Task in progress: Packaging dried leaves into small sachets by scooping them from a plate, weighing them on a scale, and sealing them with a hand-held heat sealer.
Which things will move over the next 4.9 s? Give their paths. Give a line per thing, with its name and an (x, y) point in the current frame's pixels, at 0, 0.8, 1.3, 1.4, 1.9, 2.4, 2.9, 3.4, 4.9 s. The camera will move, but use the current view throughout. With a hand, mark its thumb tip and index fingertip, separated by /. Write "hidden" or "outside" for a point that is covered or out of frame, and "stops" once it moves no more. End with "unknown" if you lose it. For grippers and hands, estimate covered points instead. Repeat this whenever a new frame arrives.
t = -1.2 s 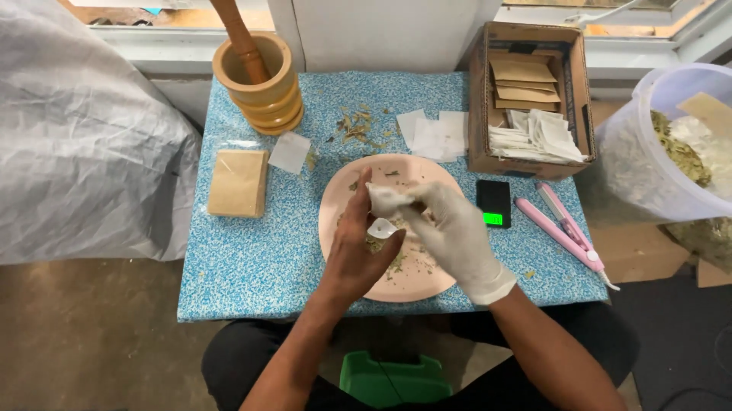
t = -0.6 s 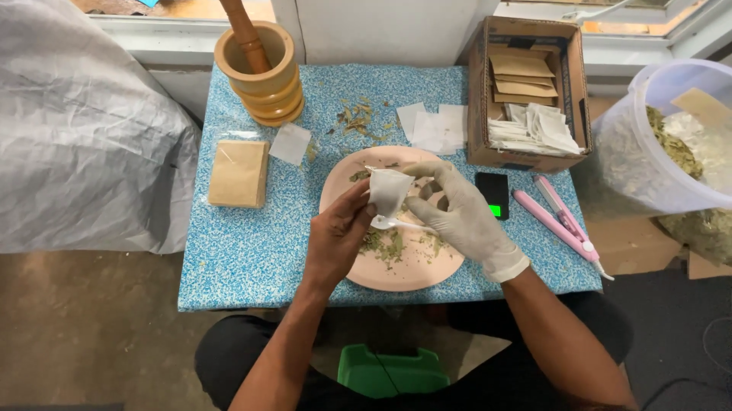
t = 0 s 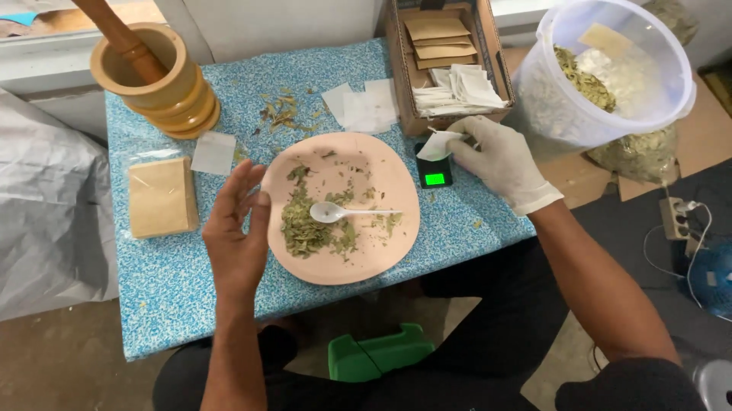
white filled tea sachet: (438, 145) (424, 152) (428, 158) (428, 158) (428, 158) (428, 158) (428, 158) (426, 158) (424, 153)
left hand: (264, 199)/(246, 161) (252, 200)/(240, 168) (247, 200)/(232, 170) (247, 202)/(233, 172) (270, 214)/(248, 187) (268, 220)/(247, 186) (246, 208)/(221, 182) (231, 206)/(210, 181) (240, 206)/(220, 179)
right hand: (444, 146)/(449, 134) (419, 166)/(428, 154) (481, 123)/(480, 114) (489, 131)/(490, 122) (497, 153)/(497, 145) (463, 155)/(454, 145) (459, 148)/(457, 138) (448, 157)/(451, 148) (445, 152)/(447, 144)

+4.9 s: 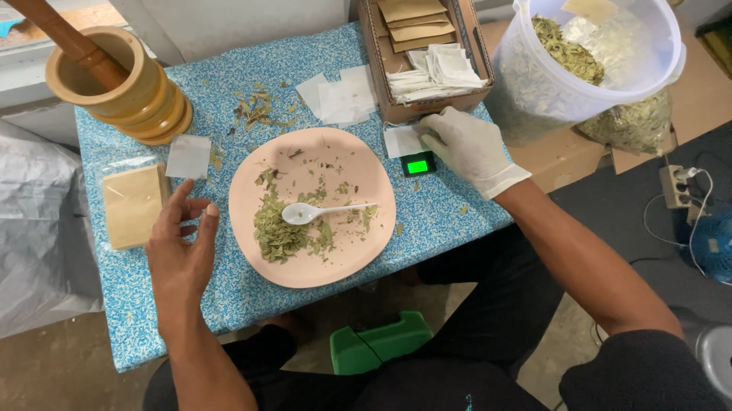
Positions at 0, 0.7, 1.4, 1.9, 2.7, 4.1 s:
white filled tea sachet: (404, 140) (407, 141) (407, 141) (407, 141) (408, 123) (307, 193)
left hand: (212, 210)/(190, 184) (210, 210)/(187, 185) (212, 211)/(191, 187) (214, 209)/(193, 186) (215, 208)/(196, 182) (305, 207)/(298, 192)
right hand: (425, 138)/(426, 130) (434, 125)/(432, 119) (430, 131)/(426, 125) (429, 134)/(427, 129) (424, 133)/(425, 126) (319, 181)/(322, 182)

